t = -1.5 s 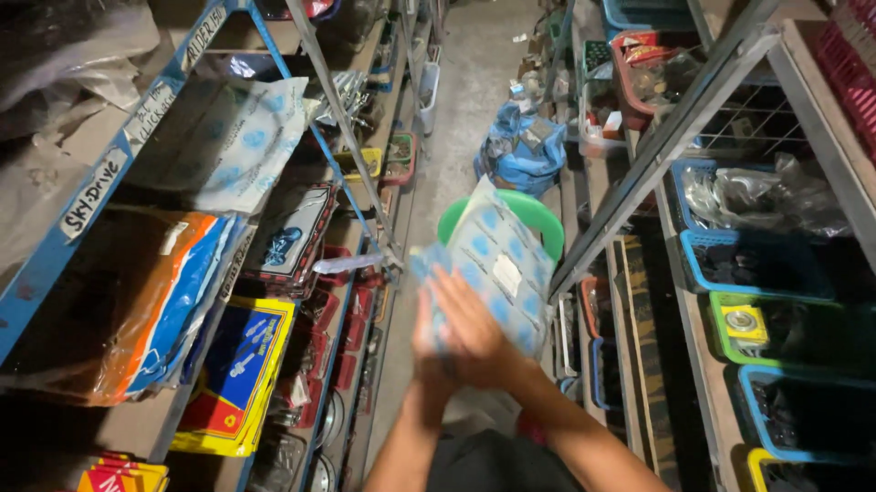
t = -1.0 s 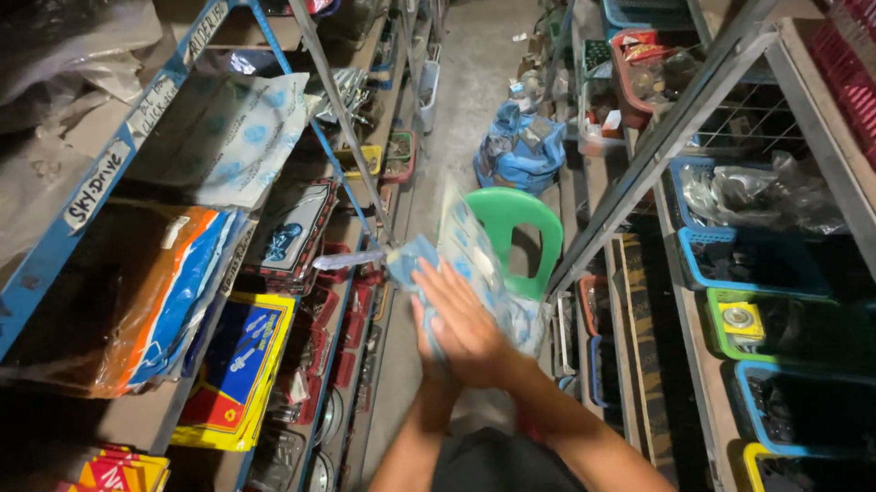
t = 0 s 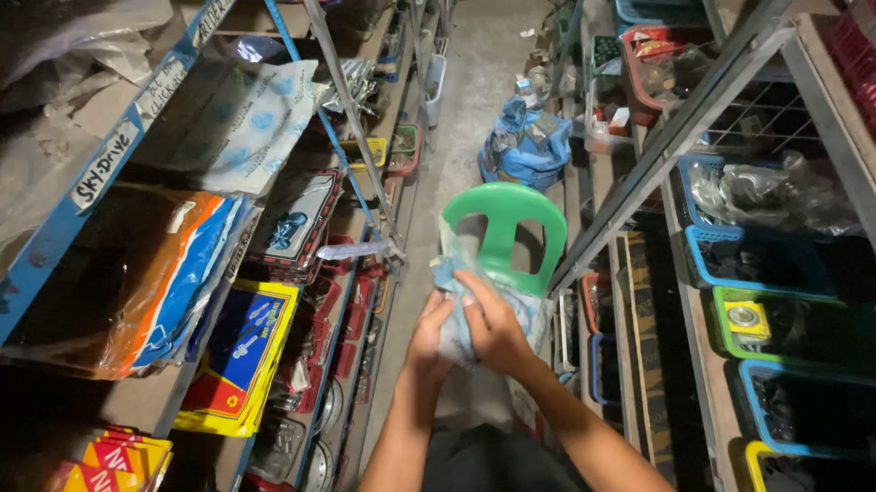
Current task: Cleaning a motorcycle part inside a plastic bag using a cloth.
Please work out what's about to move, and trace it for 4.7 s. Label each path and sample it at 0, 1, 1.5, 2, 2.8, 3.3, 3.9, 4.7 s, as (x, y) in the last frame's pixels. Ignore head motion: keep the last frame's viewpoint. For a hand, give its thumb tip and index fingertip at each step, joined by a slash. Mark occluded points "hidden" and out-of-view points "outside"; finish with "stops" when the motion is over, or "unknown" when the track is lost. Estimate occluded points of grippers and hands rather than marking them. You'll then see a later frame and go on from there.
blue-patterned plastic bag with coiled cable: (461, 301) (485, 264) (469, 260) (468, 262) (457, 276) (467, 284) (481, 297) (462, 251)
small light blue cloth: (452, 273) (446, 286) (442, 290) (462, 272) (457, 250) (470, 236) (486, 237) (436, 266)
left hand: (461, 301)/(462, 281) (436, 303)/(447, 277) (423, 292)/(438, 274) (417, 281)/(449, 264) (443, 303)/(464, 281) (458, 320)/(466, 278) (471, 316)/(480, 281) (431, 290)/(440, 255)
right hand: (467, 302)/(455, 274) (457, 343)/(452, 299) (453, 345)/(446, 299) (459, 327)/(451, 282) (460, 302)/(458, 259) (464, 302)/(463, 262) (480, 294)/(482, 239) (456, 329)/(446, 281)

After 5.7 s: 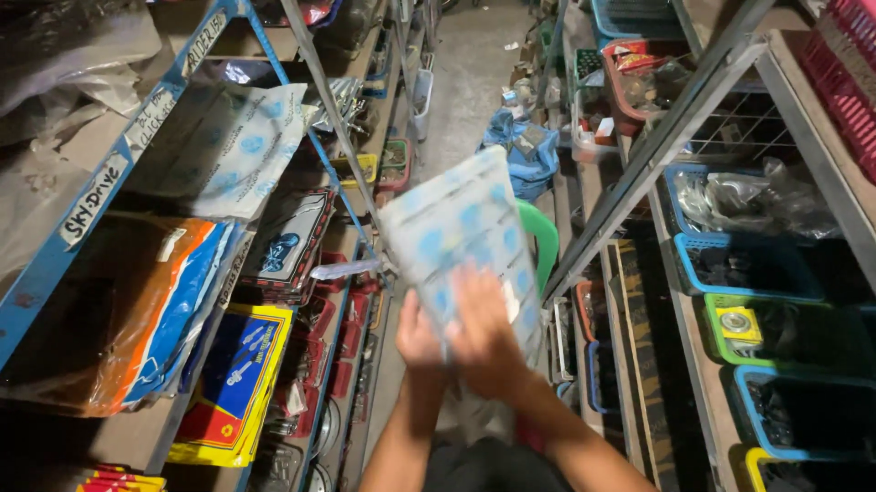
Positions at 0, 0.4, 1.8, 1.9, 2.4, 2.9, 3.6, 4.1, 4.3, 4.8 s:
blue-patterned plastic bag with coiled cable: (463, 253) (473, 286) (492, 281) (496, 281) (448, 277) (479, 264) (486, 298) (430, 285) (428, 294) (433, 281)
small light blue cloth: (468, 271) (467, 228) (429, 279) (420, 285) (529, 210) (510, 237) (475, 264) (448, 256) (415, 251) (459, 248)
left hand: (408, 300)/(433, 270) (408, 311)/(440, 273) (446, 295)/(449, 304) (440, 294)/(442, 306) (380, 285)/(386, 273) (493, 260)/(477, 216) (469, 272)/(464, 261) (391, 264)/(385, 257) (386, 271)/(381, 263) (442, 266)/(440, 244)
right hand: (446, 322)/(447, 272) (463, 278)/(462, 226) (446, 285)/(446, 275) (436, 296)/(427, 275) (526, 207)/(522, 207) (498, 220)/(518, 242) (491, 239)/(514, 259) (449, 221)/(475, 241) (409, 238)/(444, 251) (451, 241)/(487, 250)

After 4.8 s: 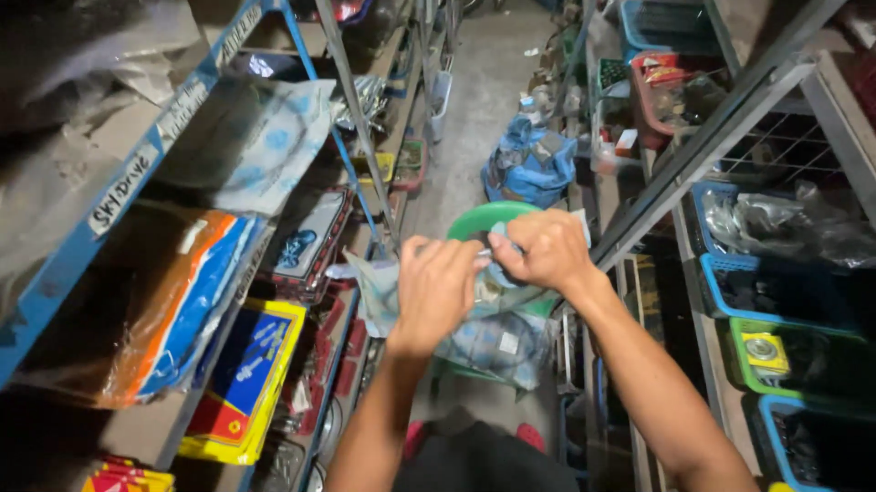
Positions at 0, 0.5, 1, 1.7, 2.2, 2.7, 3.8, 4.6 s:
blue-patterned plastic bag with coiled cable: (472, 280) (515, 279) (524, 274) (507, 275) (520, 260) (517, 255) (526, 223) (515, 174)
small light blue cloth: (498, 249) (569, 239) (543, 195) (553, 242) (647, 176) (559, 235) (593, 244) (603, 255)
left hand: (483, 265)/(482, 243) (509, 260)/(506, 250) (490, 243)/(498, 235) (479, 236)/(483, 222) (472, 227)/(474, 222) (487, 227)/(486, 223) (460, 200)/(466, 203) (474, 251)/(470, 247)
right hand: (491, 242)/(526, 252) (569, 198)/(596, 229) (551, 194)/(555, 188) (547, 207)/(569, 227) (668, 177)/(651, 182) (571, 190)/(575, 222) (594, 210)/(591, 216) (617, 201)/(612, 233)

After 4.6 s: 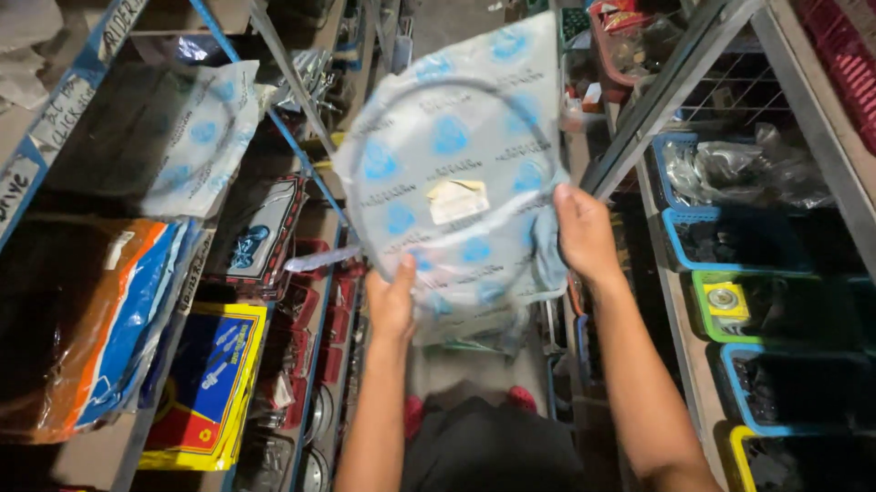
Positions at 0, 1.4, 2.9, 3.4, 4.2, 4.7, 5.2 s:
blue-patterned plastic bag with coiled cable: (452, 171) (407, 165) (419, 195) (412, 209) (438, 248) (451, 262) (462, 262)
small light blue cloth: (549, 249) (486, 289) (480, 285) (489, 238) (435, 233) (434, 273) (451, 281)
left hand: (416, 256)/(414, 251) (445, 258)/(427, 233) (427, 277)/(431, 260) (421, 266)/(425, 246) (416, 292)/(435, 257) (424, 290)/(440, 266) (439, 308)/(448, 279)
right hand: (559, 191)/(557, 225) (476, 274)/(477, 286) (477, 293)/(477, 241) (497, 245)/(492, 209) (435, 267)/(439, 224) (434, 304)/(424, 270) (452, 310)/(443, 263)

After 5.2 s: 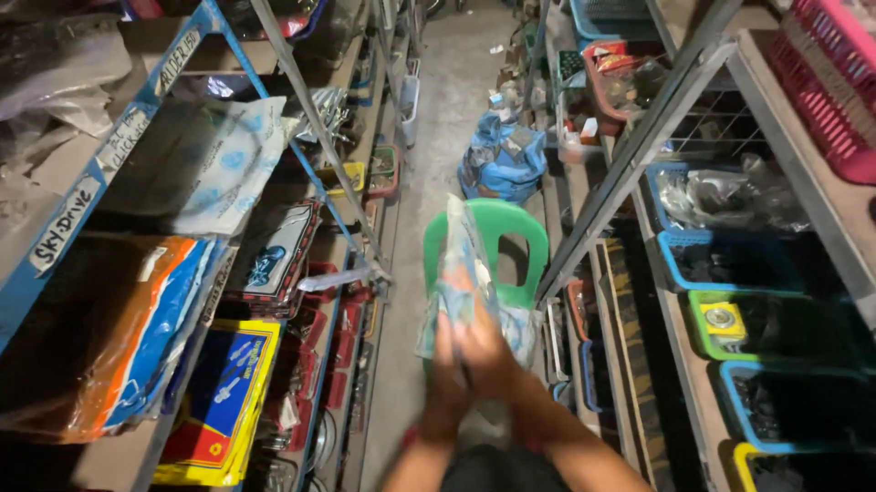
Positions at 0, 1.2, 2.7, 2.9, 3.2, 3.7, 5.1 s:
blue-patterned plastic bag with coiled cable: (465, 280) (456, 297) (499, 342) (466, 357) (442, 332) (397, 240) (157, 211)
small light blue cloth: (454, 298) (470, 288) (467, 270) (497, 238) (545, 261) (505, 282) (206, 189)
left hand: (443, 325)/(451, 297) (424, 307)/(441, 271) (457, 369)/(441, 302) (404, 381)/(415, 291) (368, 354)/(396, 287) (447, 366)/(444, 349) (201, 270)/(149, 259)
right hand: (455, 326)/(446, 281) (457, 300)/(452, 256) (471, 306)/(454, 267) (494, 265)/(481, 233) (521, 272)/(527, 287) (505, 264)/(490, 258) (193, 201)/(205, 205)

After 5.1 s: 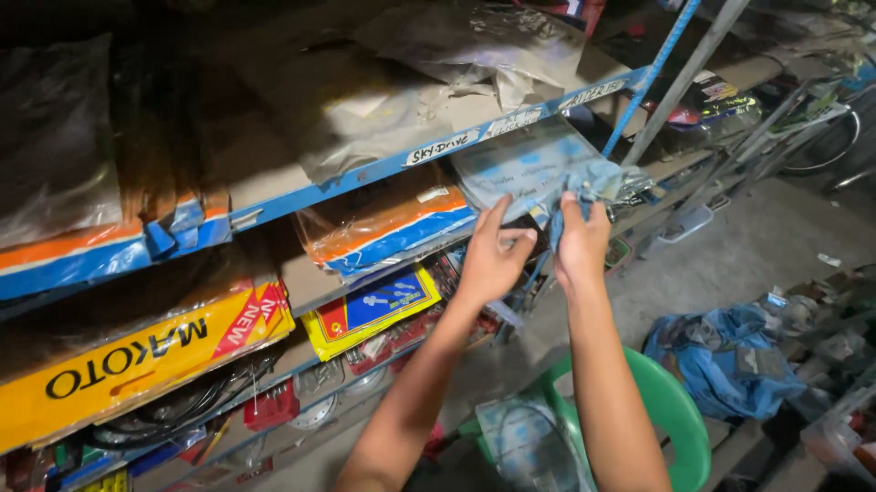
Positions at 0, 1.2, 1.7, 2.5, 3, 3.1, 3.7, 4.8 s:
blue-patterned plastic bag with coiled cable: (527, 167) hidden hidden (418, 171) stops
small light blue cloth: (589, 189) (566, 427) (547, 443) (505, 468) (427, 419) (396, 452) (338, 433) (208, 335)
blue-patterned plastic bag with coiled cable: hidden (564, 419) (564, 442) (507, 427) (461, 405) (443, 409) (350, 393) (237, 445)
left hand: (535, 237)/(511, 198) (529, 424)/(518, 411) (521, 407)/(510, 407) (465, 455)/(473, 446) (434, 455)/(418, 414) (402, 481)/(395, 408) (324, 438)/(330, 380) (231, 390)/(255, 370)
right hand: (572, 188)/(574, 197) (563, 428)/(575, 423) (544, 445)/(547, 446) (510, 484)/(516, 474) (430, 476)/(422, 419) outside/(398, 444) (346, 466)/(344, 406) (188, 411)/(206, 349)

